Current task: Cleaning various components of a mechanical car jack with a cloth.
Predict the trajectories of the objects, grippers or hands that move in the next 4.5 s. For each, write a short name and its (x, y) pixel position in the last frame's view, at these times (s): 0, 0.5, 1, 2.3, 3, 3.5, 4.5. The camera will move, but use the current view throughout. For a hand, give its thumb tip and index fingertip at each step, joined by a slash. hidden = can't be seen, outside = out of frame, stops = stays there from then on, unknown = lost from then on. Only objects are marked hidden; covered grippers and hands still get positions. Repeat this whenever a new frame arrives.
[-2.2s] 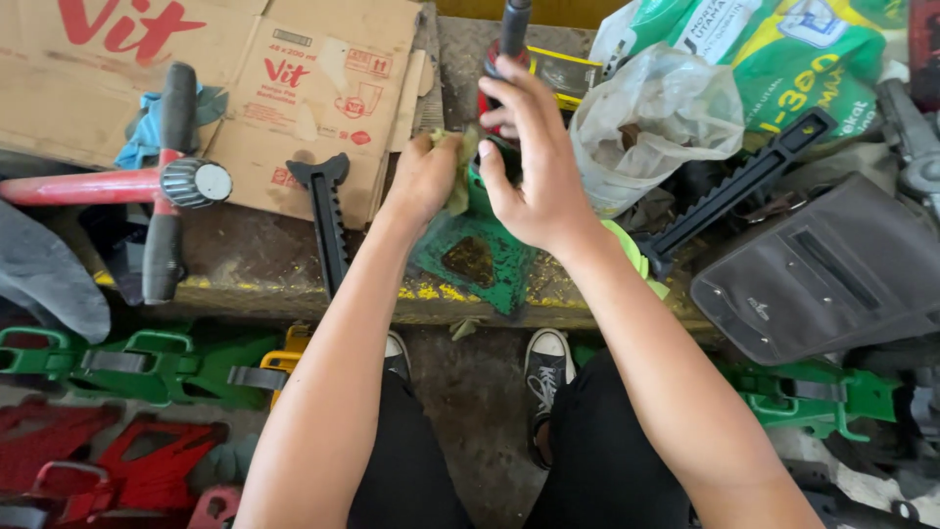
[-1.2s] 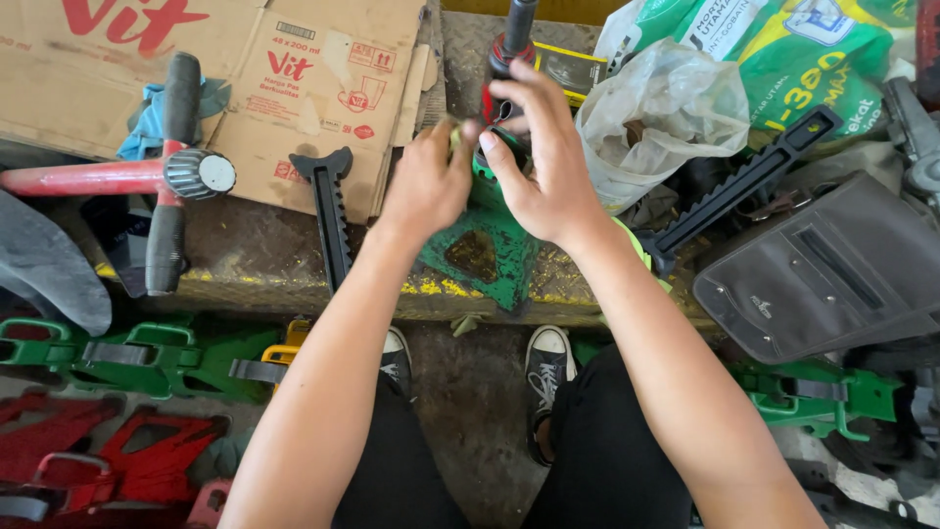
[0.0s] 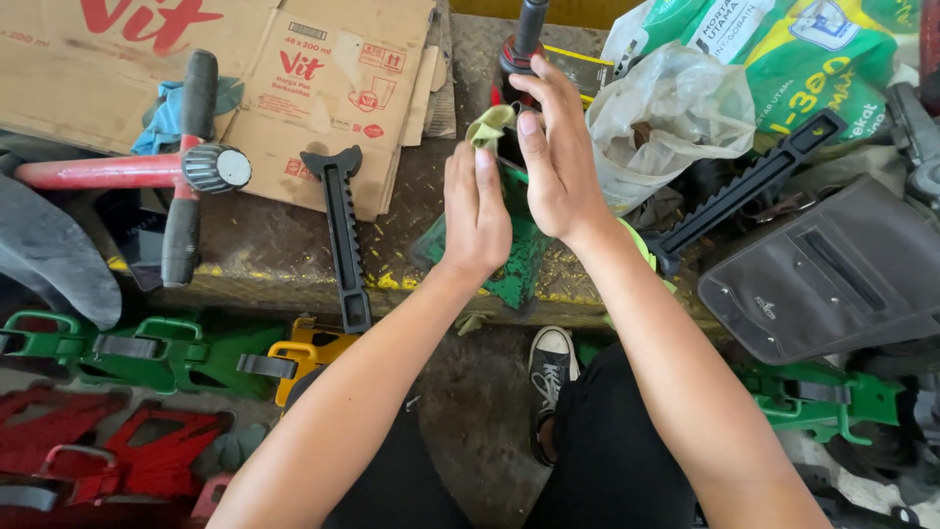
olive-green cleaning rag: (491, 126) (494, 192) (500, 185) (536, 155) (569, 116) (572, 163) (595, 190)
left hand: (484, 153)/(494, 154) (542, 232)/(487, 167) (584, 249)/(507, 167) (509, 101)/(519, 78) (535, 108)/(517, 86) (532, 112)/(517, 82) (523, 114)/(498, 147)
right hand: (527, 120)/(518, 78) (558, 117)/(523, 78) (611, 96)/(548, 71) (533, 190)/(519, 116) (579, 130)/(553, 104) (566, 150)/(561, 130) (579, 203)/(587, 175)

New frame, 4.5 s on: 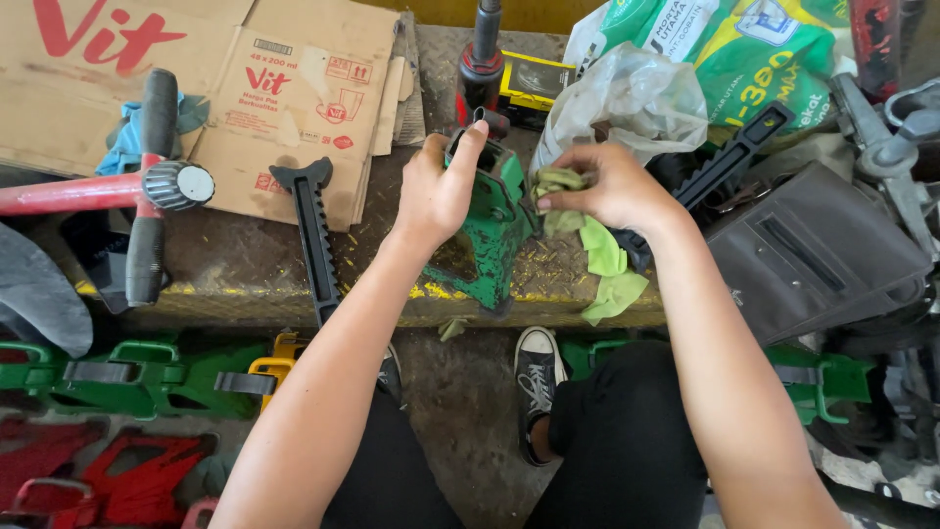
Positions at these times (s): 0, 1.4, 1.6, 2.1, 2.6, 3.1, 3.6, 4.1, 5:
olive-green cleaning rag: (557, 195) (553, 204) (550, 189) (540, 203) (546, 208) (522, 176) (489, 206) (501, 224) (479, 219)
left hand: (479, 128)/(460, 160) (475, 130)/(458, 144) (476, 132)/(460, 142) (477, 132)/(461, 150) (473, 131)/(459, 160) (503, 171)/(496, 128) (476, 221)/(469, 200) (505, 226)/(492, 237) (484, 217)/(488, 235)
right hand: (542, 209)/(548, 182) (574, 222)/(555, 196) (529, 207)/(548, 176) (536, 206)/(526, 191) (520, 226)/(528, 204) (498, 195)/(509, 166) (511, 187)/(515, 144) (502, 195)/(503, 148) (500, 196)/(503, 151)

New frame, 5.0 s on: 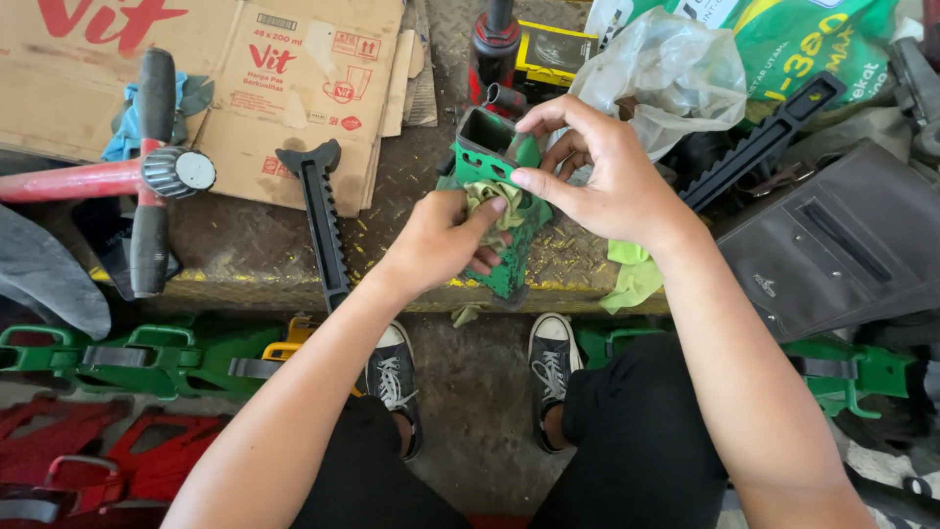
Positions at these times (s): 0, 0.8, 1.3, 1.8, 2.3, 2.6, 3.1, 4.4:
olive-green cleaning rag: (496, 206) (505, 204) (503, 216) (525, 219) (428, 183) (448, 183) (425, 207) (442, 228)
left hand: (501, 203)/(505, 222) (515, 221)/(484, 212) (520, 230)/(497, 222) (515, 193)/(530, 221) (429, 186)/(422, 174) (472, 192)/(429, 169) (500, 245)/(407, 229) (422, 229)/(422, 221)

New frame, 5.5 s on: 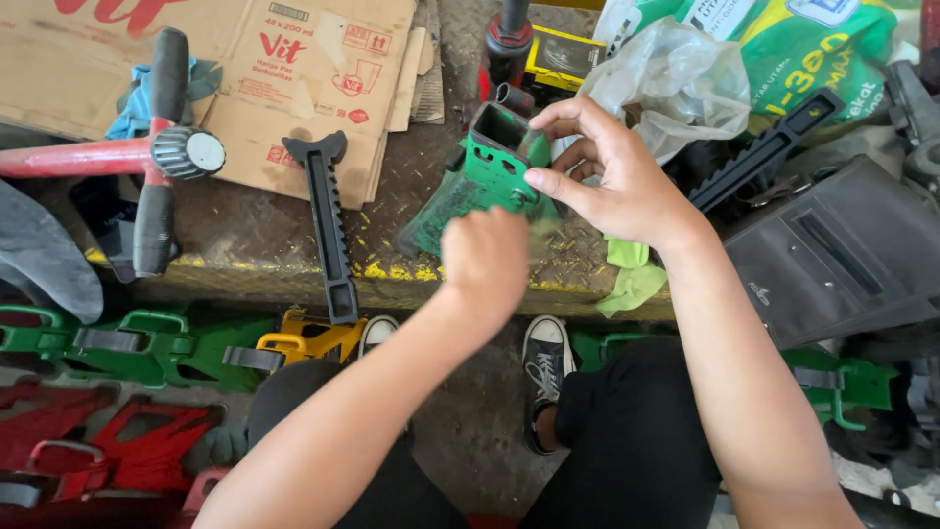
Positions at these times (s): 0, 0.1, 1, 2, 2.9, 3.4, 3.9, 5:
olive-green cleaning rag: (535, 235) (503, 225) (598, 161) (556, 218) (566, 185) (559, 202) (543, 217) (512, 234)
left hand: (500, 252)/(499, 256) (469, 224)/(466, 229) (512, 196)/(458, 100) (494, 206)/(470, 144) stops
right hand: (532, 183)/(537, 129) (532, 184)/(536, 132) (607, 169)/(584, 137) (575, 212)/(559, 189) (557, 202)/(549, 170) (565, 200)/(558, 161) (552, 228)/(545, 182) (524, 237)/(517, 248)

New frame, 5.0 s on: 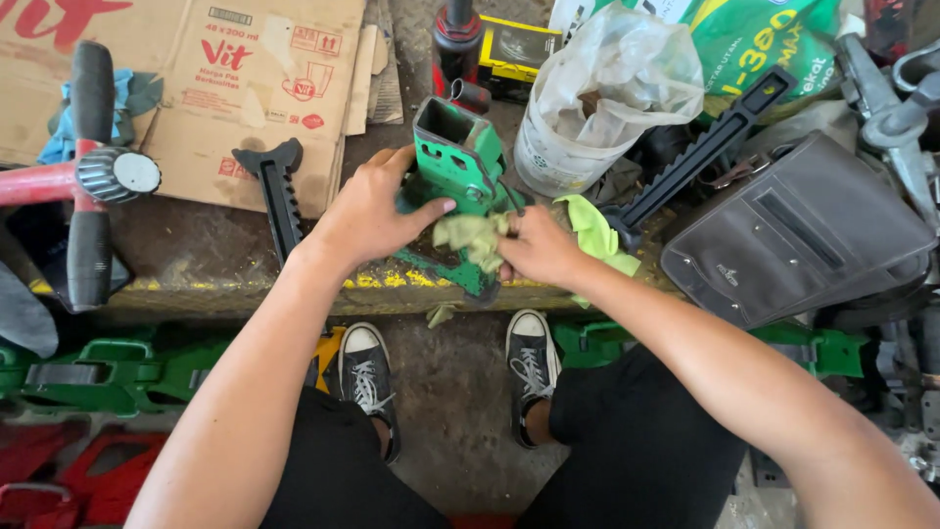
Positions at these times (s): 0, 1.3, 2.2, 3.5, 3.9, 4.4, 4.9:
olive-green cleaning rag: (473, 237) (440, 302) (336, 219) (359, 231) (395, 152) (419, 135) (436, 98)
left hand: (448, 208)/(418, 148) (449, 216)/(420, 151) (349, 193)/(360, 187) (359, 225)/(359, 218) (416, 146)/(421, 129) (426, 137)/(430, 125) (416, 87)/(432, 103)
right hand: (485, 239)/(479, 251) (462, 309)/(448, 290) (358, 221)/(337, 208) (460, 187)/(475, 122) (433, 171)/(460, 113) (540, 105)/(499, 101) (475, 105)/(452, 72)

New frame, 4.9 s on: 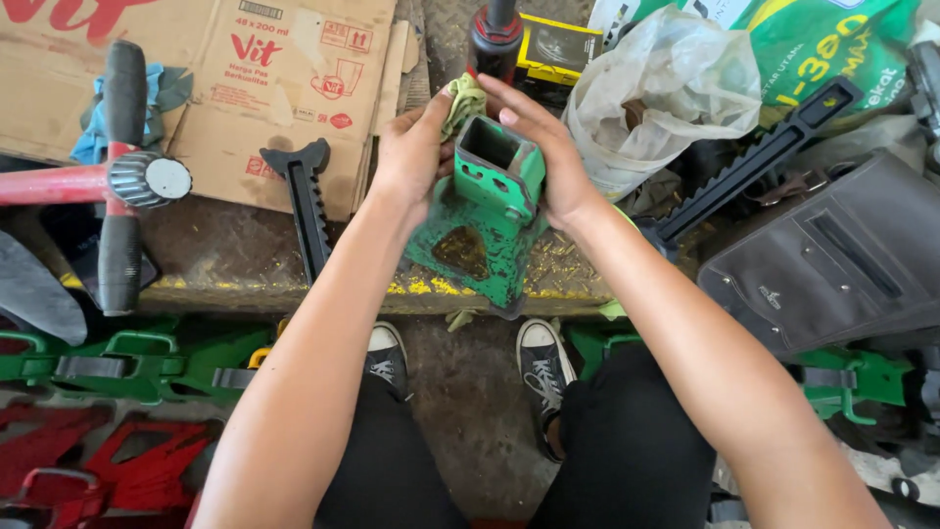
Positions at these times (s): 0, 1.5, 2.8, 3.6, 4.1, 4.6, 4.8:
olive-green cleaning rag: (463, 103) (462, 115) (508, 114) (475, 126) (551, 126) hidden hidden
left hand: (443, 92)/(458, 107) (449, 136)/(450, 121) (440, 120)/(441, 109) (430, 99)/(398, 69) (534, 178)/(459, 113) (547, 211)/(486, 120) (534, 199)/(474, 139)
right hand: (505, 115)/(482, 77) (490, 117)/(470, 107) (505, 137)/(490, 124) (486, 137)/(461, 112) (555, 149)/(539, 142) (543, 189)/(536, 160) (531, 176)/(526, 176)

